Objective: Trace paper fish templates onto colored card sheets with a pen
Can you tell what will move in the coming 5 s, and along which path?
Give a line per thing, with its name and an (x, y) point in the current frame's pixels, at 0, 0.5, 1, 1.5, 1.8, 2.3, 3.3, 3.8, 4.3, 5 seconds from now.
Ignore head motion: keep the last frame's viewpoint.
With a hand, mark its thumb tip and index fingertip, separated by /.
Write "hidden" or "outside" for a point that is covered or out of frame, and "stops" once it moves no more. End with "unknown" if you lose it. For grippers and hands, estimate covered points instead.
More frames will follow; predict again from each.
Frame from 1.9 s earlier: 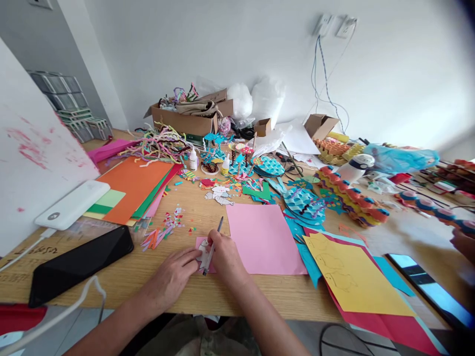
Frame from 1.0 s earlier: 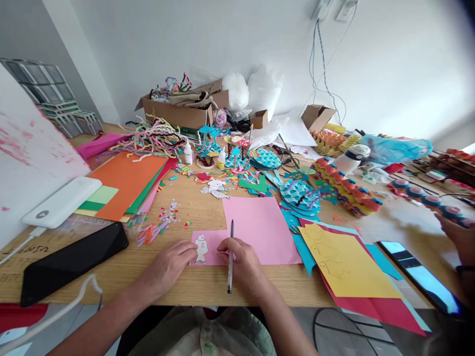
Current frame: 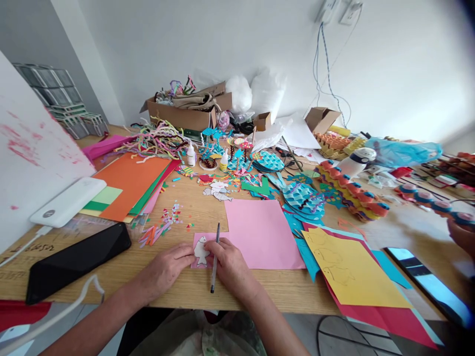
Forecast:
gray pen with black end: (215, 258) (216, 257) (216, 256) (216, 256) (216, 255) (217, 255) (223, 250) (228, 240) (219, 252) (221, 243)
left hand: (188, 259)/(200, 263) (189, 260)/(201, 264) (175, 241)/(192, 246) (192, 265)/(201, 268) stops
right hand: (211, 256)/(204, 253) (213, 253)/(205, 252) (214, 252)/(205, 252) (213, 252)/(205, 252) (214, 252)/(205, 252) (214, 252)/(205, 251) (213, 245)/(209, 244) (210, 235)/(207, 238) (206, 245)/(201, 247) (208, 240)/(201, 244)

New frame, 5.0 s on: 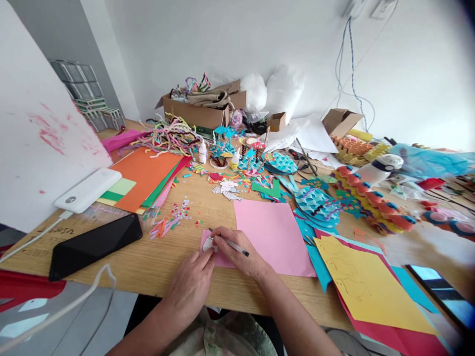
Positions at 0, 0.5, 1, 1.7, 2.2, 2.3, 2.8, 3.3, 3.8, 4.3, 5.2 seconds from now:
gray pen with black end: (229, 242) (224, 233) (221, 233) (221, 231) (226, 225) (228, 224) (228, 224) (228, 225) (230, 224) (232, 228) (233, 231)
left hand: (207, 266)/(218, 254) (206, 267)/(216, 256) (205, 268)/(214, 256) (205, 267)/(215, 256) (205, 266)/(216, 256) (205, 265)/(216, 256) (210, 258)/(218, 252) (209, 256)/(218, 254) stops
right hand: (217, 238)/(210, 241) (212, 243)/(208, 242) (212, 246)/(206, 246) (213, 241)/(208, 240) (216, 234)/(214, 233) (217, 233)/(215, 232) (217, 234)/(215, 233) (218, 234)/(216, 233) (220, 232)/(218, 231) (221, 233)/(218, 233) (221, 235)/(217, 235)

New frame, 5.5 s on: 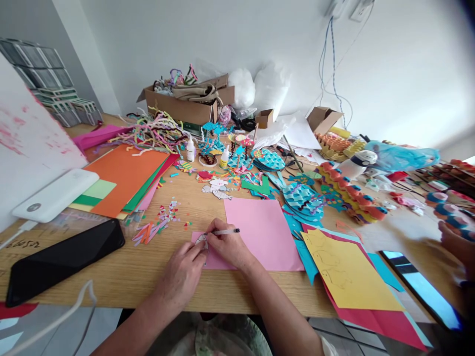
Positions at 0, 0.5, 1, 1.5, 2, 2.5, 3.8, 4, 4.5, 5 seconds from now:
gray pen with black end: (223, 232) (226, 240) (227, 239) (225, 240) (229, 255) (231, 257) (235, 261) (232, 262) (228, 264) (226, 267)
right hand: (212, 236)/(208, 237) (215, 242)/(210, 243) (214, 239)/(209, 240) (214, 241)/(209, 243) (217, 253)/(212, 255) (218, 256)/(213, 258) (218, 259)/(214, 262) (220, 260)/(215, 262) (214, 261)/(210, 264) (213, 264)/(208, 266)

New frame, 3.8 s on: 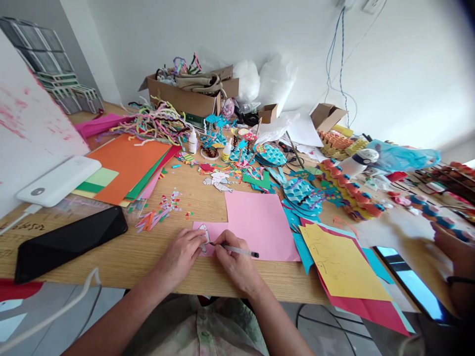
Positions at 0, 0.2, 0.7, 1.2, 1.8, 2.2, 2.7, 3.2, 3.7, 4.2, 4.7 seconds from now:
gray pen with black end: (235, 249) (232, 250) (228, 252) (226, 255) (231, 265) (231, 265) (232, 264) (229, 261) (226, 257) (232, 259) (237, 256)
right hand: (218, 247)/(215, 250) (220, 248)/(215, 249) (215, 249)/(211, 251) (214, 252)/(209, 253) (216, 258)/(211, 262) (216, 260)/(211, 263) (217, 259)/(212, 262) (214, 257)/(208, 259) (211, 254)/(205, 255) (216, 257)/(210, 259) (219, 255)/(215, 258)

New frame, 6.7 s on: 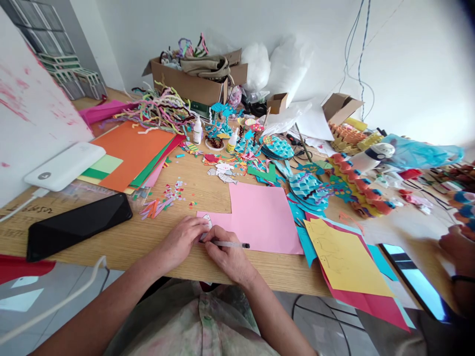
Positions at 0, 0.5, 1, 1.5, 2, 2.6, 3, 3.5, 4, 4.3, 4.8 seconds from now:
gray pen with black end: (227, 244) (227, 241) (226, 239) (227, 237) (226, 234) (223, 232) (221, 233) (239, 231) (230, 231) (229, 231) (221, 218)
left hand: (199, 231)/(211, 231) (199, 232)/(211, 231) (198, 231)/(211, 232) (197, 231)/(211, 231) (199, 234)/(211, 226) (198, 234)/(210, 229) (196, 233)/(210, 223) (198, 235)/(211, 219) (199, 246)/(211, 244) (203, 249)/(213, 239) (202, 249)/(214, 236)
right hand: (210, 243)/(205, 246) (210, 243)/(205, 246) (211, 239)/(206, 241) (212, 236)/(209, 238) (212, 235)/(209, 237) (209, 235)/(204, 235) (207, 234)/(201, 234) (221, 220)/(220, 220) (215, 223)/(213, 222) (214, 223)/(211, 222) (207, 226)/(203, 227)

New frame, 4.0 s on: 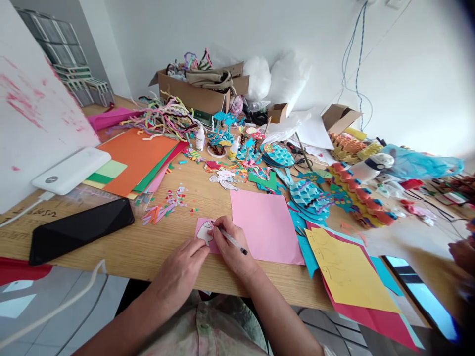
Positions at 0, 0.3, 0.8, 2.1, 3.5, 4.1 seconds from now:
gray pen with black end: (230, 239) (229, 239) (222, 225) (216, 224) (228, 230) (229, 233)
left hand: (200, 254)/(211, 252) (203, 257)/(214, 247) (202, 256)/(214, 244) (198, 260)/(212, 246) (197, 258)/(214, 248) (195, 232)/(202, 232)
right hand: (216, 230)/(213, 229) (215, 230)/(212, 229) (207, 233)/(204, 234) (204, 235)/(199, 237) (214, 229)/(211, 230) (215, 231)/(212, 231)

